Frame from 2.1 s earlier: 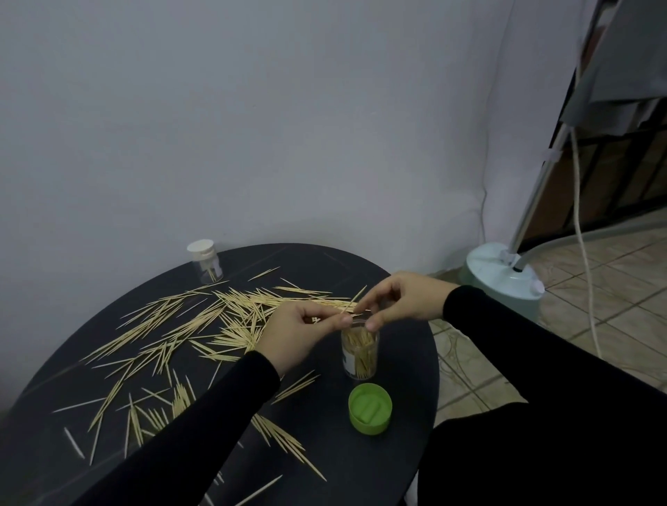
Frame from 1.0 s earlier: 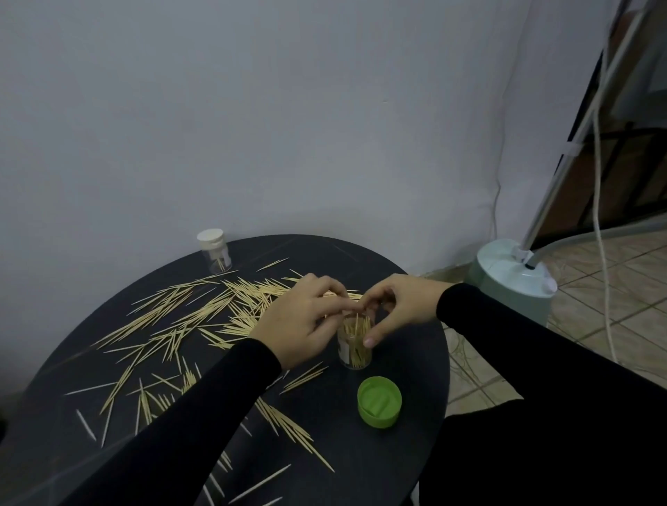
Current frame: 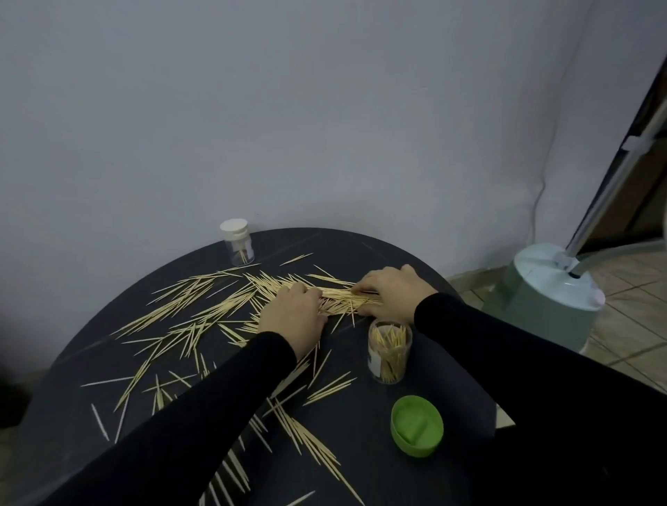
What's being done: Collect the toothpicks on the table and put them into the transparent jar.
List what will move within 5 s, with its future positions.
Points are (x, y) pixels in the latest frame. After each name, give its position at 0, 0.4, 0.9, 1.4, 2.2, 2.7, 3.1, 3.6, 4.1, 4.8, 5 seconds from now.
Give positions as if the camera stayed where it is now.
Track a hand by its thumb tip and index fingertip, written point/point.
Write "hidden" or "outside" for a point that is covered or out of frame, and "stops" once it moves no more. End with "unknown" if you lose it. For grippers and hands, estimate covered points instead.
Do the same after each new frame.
small bunch of toothpicks: hidden hidden hidden hidden (340, 295) (350, 280) (365, 282) (383, 321) (386, 331) hidden hidden
small bunch of toothpicks: hidden hidden hidden (361, 300) (372, 287) (375, 274) (383, 265) (397, 315) (394, 331) hidden hidden
left hand: (330, 305)/(324, 285) (327, 298)/(319, 300) (328, 301)/(316, 301) (323, 305)/(316, 303) (346, 295)/(345, 295) (357, 279)/(357, 278) (371, 285)/(373, 281) (385, 319)/(385, 295) (383, 309)/(385, 303) (400, 347)/(401, 341) (393, 315)/(394, 305)
right hand: (354, 306)/(347, 284) (350, 292)/(340, 280) (353, 290)/(356, 287) (365, 289)/(373, 288) (373, 291)/(379, 290) (367, 282)/(371, 283) (377, 273)/(372, 270) (386, 320)/(385, 322) (392, 346)/(371, 305) (388, 348)/(376, 313) (388, 319)/(385, 309)

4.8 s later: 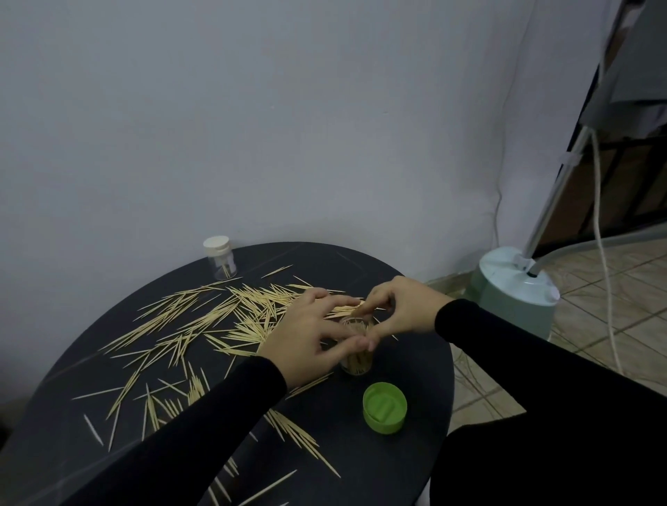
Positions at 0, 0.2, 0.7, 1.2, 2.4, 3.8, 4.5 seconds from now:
small bunch of toothpicks: hidden hidden hidden hidden (325, 311) (346, 323) (352, 336)
left hand: (367, 339)/(370, 336) (359, 311)/(361, 304) (320, 332)/(319, 306) (317, 321)/(317, 316) (318, 307)/(316, 303) (342, 314)/(344, 299) (354, 324)/(363, 316)
right hand: (358, 343)/(348, 314) (358, 318)/(356, 311) (373, 315)/(382, 308) (346, 319)/(340, 316) (334, 301)/(332, 299) (342, 327)/(338, 319) (350, 357)/(341, 329)

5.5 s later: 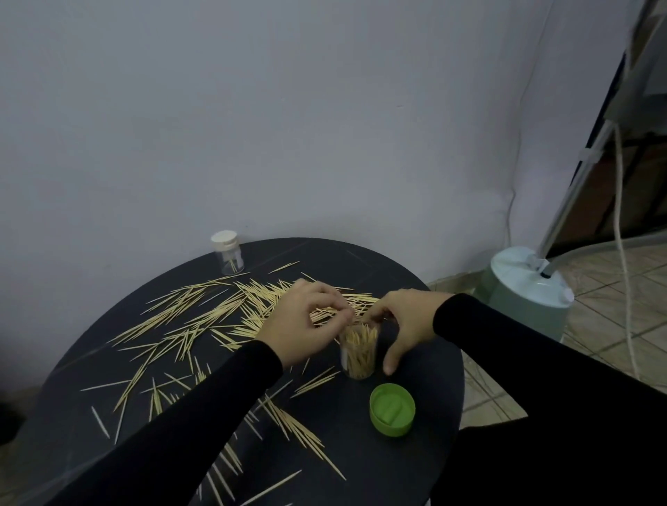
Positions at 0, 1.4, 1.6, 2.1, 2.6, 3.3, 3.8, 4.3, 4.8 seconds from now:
small bunch of toothpicks: hidden hidden hidden hidden (321, 277) (348, 320) (345, 307) (351, 333) hidden
small bunch of toothpicks: hidden hidden hidden (343, 306) (359, 269) (362, 309) (357, 314) hidden hidden
left hand: (353, 309)/(355, 311) (322, 311)/(320, 304) (320, 314)/(324, 305) (321, 308)/(326, 297) (323, 276)/(321, 261) (347, 317)/(353, 302) (342, 293)/(347, 293) (349, 308)/(353, 305) (364, 323)/(363, 324)
right hand: (376, 366)/(358, 333) (339, 305)/(338, 300) (342, 306)/(344, 301) (344, 298)/(346, 295) (352, 270)/(351, 271) (352, 308)/(352, 307) (349, 308)/(344, 309) (361, 352)/(344, 318) (361, 352)/(346, 322)

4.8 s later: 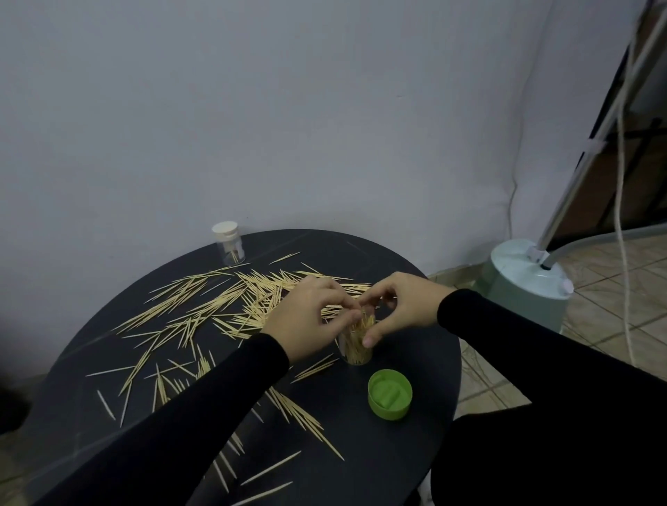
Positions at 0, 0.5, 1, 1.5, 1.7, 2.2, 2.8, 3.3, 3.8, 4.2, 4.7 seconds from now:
small bunch of toothpicks: hidden hidden hidden hidden hidden hidden (312, 291) (338, 282) (350, 312) hidden hidden
small bunch of toothpicks: hidden hidden hidden hidden hidden (346, 299) (349, 287) (352, 272) (359, 309) hidden hidden
left hand: (363, 310)/(362, 311) (326, 375)/(318, 362) (326, 323)/(325, 321) (333, 301)/(330, 301) (331, 300)/(326, 299) (320, 304)/(320, 300) (311, 286)/(310, 283) (337, 275)/(339, 272) (354, 304)/(356, 294) (351, 316)/(360, 299) (358, 315)/(362, 307)
right hand: (360, 339)/(346, 310) (361, 314)/(358, 308) (346, 302)/(345, 291) (345, 294)/(343, 288) (347, 293)/(346, 290) (352, 291)/(354, 289) (352, 285)/(355, 285) (352, 283)/(345, 280) (351, 314)/(349, 302) (358, 337)/(347, 306) (359, 336)/(349, 309)

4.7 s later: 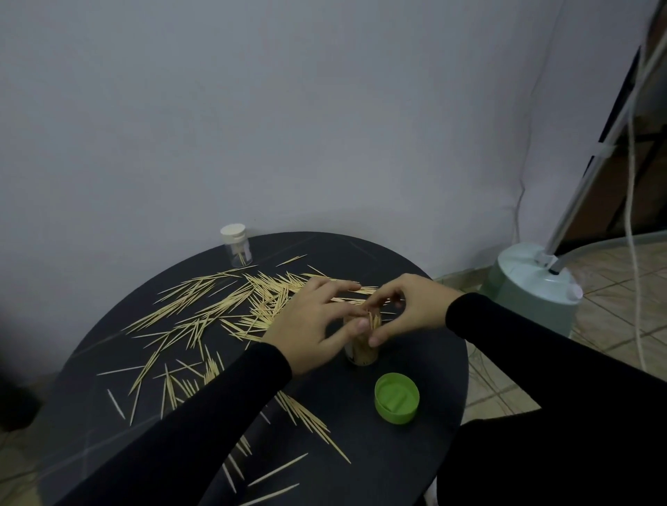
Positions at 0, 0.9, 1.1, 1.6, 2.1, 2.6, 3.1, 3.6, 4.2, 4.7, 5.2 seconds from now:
small bunch of toothpicks: hidden hidden hidden hidden (325, 301) (339, 264) (353, 311) hidden hidden hidden hidden
small bunch of toothpicks: hidden hidden hidden (345, 305) (355, 295) (373, 263) (368, 309) hidden hidden hidden hidden
left hand: (365, 318)/(369, 310) (328, 314)/(328, 301) (330, 302)/(334, 289) (327, 300)/(324, 295) (323, 292)/(320, 293) (339, 269)/(343, 268) (350, 307)/(353, 297) (365, 326)/(377, 290) (375, 305)/(374, 297) (355, 306)/(361, 295) (346, 283)/(349, 270)
right hand: (366, 339)/(356, 311) (353, 299)/(352, 295) (352, 297)/(346, 294) (352, 294)/(349, 293) (357, 289)/(356, 289) (366, 264)/(362, 259) (367, 311)/(353, 299) (372, 338)/(357, 316) (370, 337)/(357, 314) (371, 339)/(353, 314) (370, 323)/(366, 304)

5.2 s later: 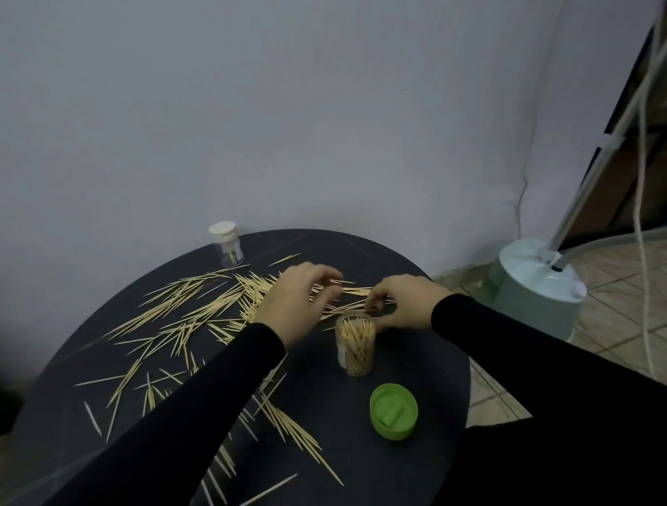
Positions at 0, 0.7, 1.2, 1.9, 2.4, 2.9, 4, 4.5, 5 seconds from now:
small bunch of toothpicks: hidden hidden (336, 307) (321, 307) (325, 287) (319, 266) (342, 325) hidden hidden
small bunch of toothpicks: hidden hidden (351, 306) (348, 299) (358, 281) (358, 268) (358, 328) hidden hidden
left hand: (340, 286)/(343, 271) (342, 304)/(341, 270) (334, 303)/(335, 296) (318, 301)/(316, 296) (321, 290)/(324, 288) (315, 262)/(325, 257) (341, 314)/(351, 294) (360, 323)/(365, 310) (335, 287)/(342, 283)
right hand: (366, 327)/(362, 306) (362, 299)/(359, 283) (354, 298)/(352, 299) (351, 293)/(350, 292) (359, 287)/(358, 285) (350, 274)/(348, 272) (365, 344)/(347, 310) (361, 347)/(345, 316) (370, 334)/(349, 312)

